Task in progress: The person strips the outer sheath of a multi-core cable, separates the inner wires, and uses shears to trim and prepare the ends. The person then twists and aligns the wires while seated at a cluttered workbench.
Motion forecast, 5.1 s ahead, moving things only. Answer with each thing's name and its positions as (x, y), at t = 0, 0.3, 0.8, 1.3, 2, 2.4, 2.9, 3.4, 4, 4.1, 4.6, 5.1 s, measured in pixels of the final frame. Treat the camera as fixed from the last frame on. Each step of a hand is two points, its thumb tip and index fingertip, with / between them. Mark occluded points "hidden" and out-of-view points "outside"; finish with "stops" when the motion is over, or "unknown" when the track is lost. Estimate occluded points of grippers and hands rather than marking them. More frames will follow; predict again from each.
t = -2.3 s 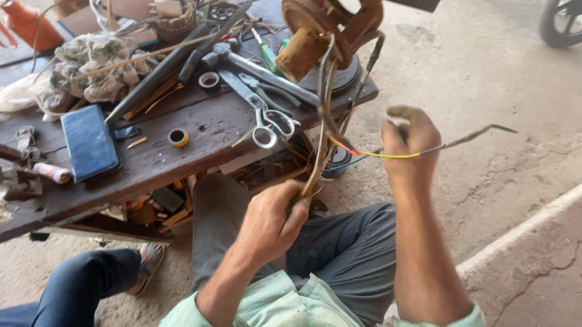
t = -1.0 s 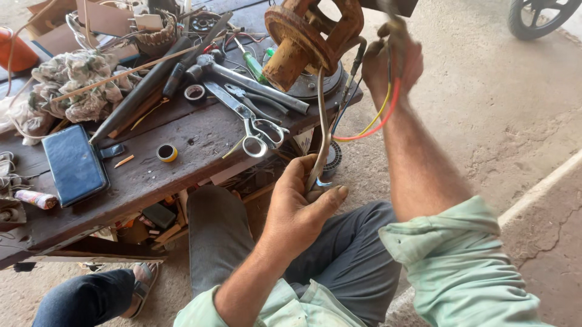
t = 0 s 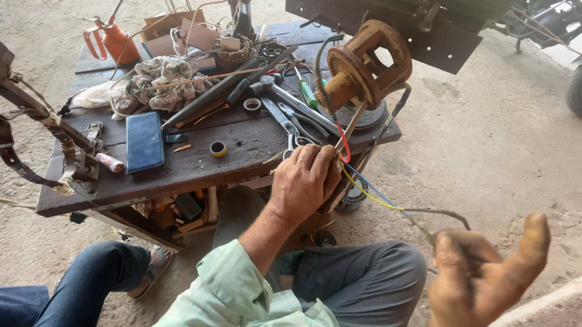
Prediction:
large metal shears: (287, 127) (287, 127) (287, 127) (287, 127) (290, 138) (327, 211) (343, 180) (343, 172) (333, 181) (332, 177) (322, 184) (350, 239)
grey multi-core cable with coloured wires: (344, 156) (342, 153) (357, 158) (354, 159) (376, 153) (359, 161) (368, 161) (360, 152) (345, 156) (344, 151) (334, 150) (333, 151)
strip of cable sheath with blue end: hidden hidden hidden hidden hidden hidden (332, 148) (324, 141) (312, 148) (310, 148) (292, 145) (274, 207)
left hand: (337, 162)/(331, 150) (334, 154)/(326, 150) (345, 144)/(346, 155) (338, 163)/(342, 158) (358, 167)/(364, 151) (342, 165)/(333, 151) (339, 155)/(326, 140) (332, 146)/(321, 137) (319, 151)/(307, 146) (319, 153)/(304, 148) (301, 150)/(287, 146) (267, 218)/(271, 206)
right hand: (443, 240)/(529, 222) (461, 200)/(510, 173) (390, 216)/(423, 196) (333, 226)/(337, 215) (297, 177)/(301, 162) (324, 252)/(316, 246) (329, 230)/(320, 215) (334, 222)/(332, 213) (324, 226)/(328, 227) (322, 222)/(327, 222) (322, 223)/(326, 229) (347, 272)/(355, 275)

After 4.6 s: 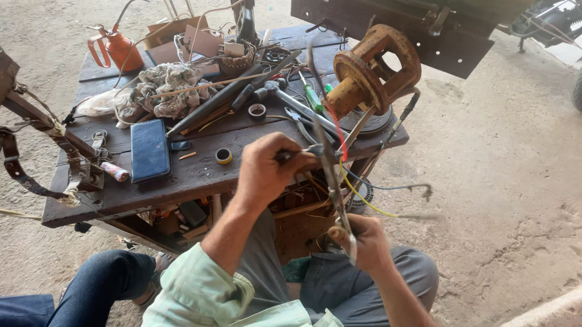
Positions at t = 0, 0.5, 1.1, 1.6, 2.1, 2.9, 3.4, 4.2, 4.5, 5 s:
large metal shears: (336, 194) (362, 250) (366, 238) (360, 242) (362, 241) (357, 246) (399, 301) (397, 183) (410, 187) (407, 184)
grey multi-core cable with coloured wires: (344, 156) (343, 157) (343, 157) (343, 157) (343, 157) (337, 157) (330, 157) (354, 163) (367, 164) (361, 162)
strip of cable sheath with blue end: (302, 153) (282, 214) (312, 250) hidden hidden hidden hidden hidden hidden hidden
left hand: (310, 158)/(296, 154) (276, 226)/(279, 214) (304, 253)/(310, 251) unknown
right hand: (332, 231)/(336, 237) (357, 280)/(365, 283) (361, 269)/(367, 274) (357, 268)/(362, 271) (355, 272)/(361, 272) (352, 273)/(362, 276) outside (389, 203)/(427, 200) (397, 211)/(440, 208) (402, 208)/(440, 204)

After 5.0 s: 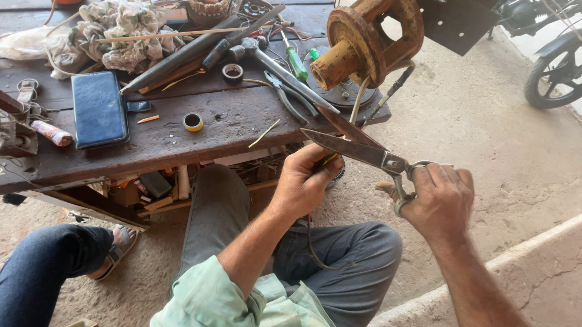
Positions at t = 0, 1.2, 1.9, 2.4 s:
large metal shears: (389, 162) (350, 207) (361, 196) (420, 153)
grey multi-core cable with coloured wires: (344, 136) (295, 114) (281, 170) (375, 92)
left hand: (343, 163)/(347, 147) (277, 134)/(283, 110) (333, 120)/(329, 123) (372, 32)/(386, 22)
right hand: (379, 185)/(415, 182) (330, 233)/(337, 243) (342, 209)/(351, 212) (423, 158)/(449, 167)

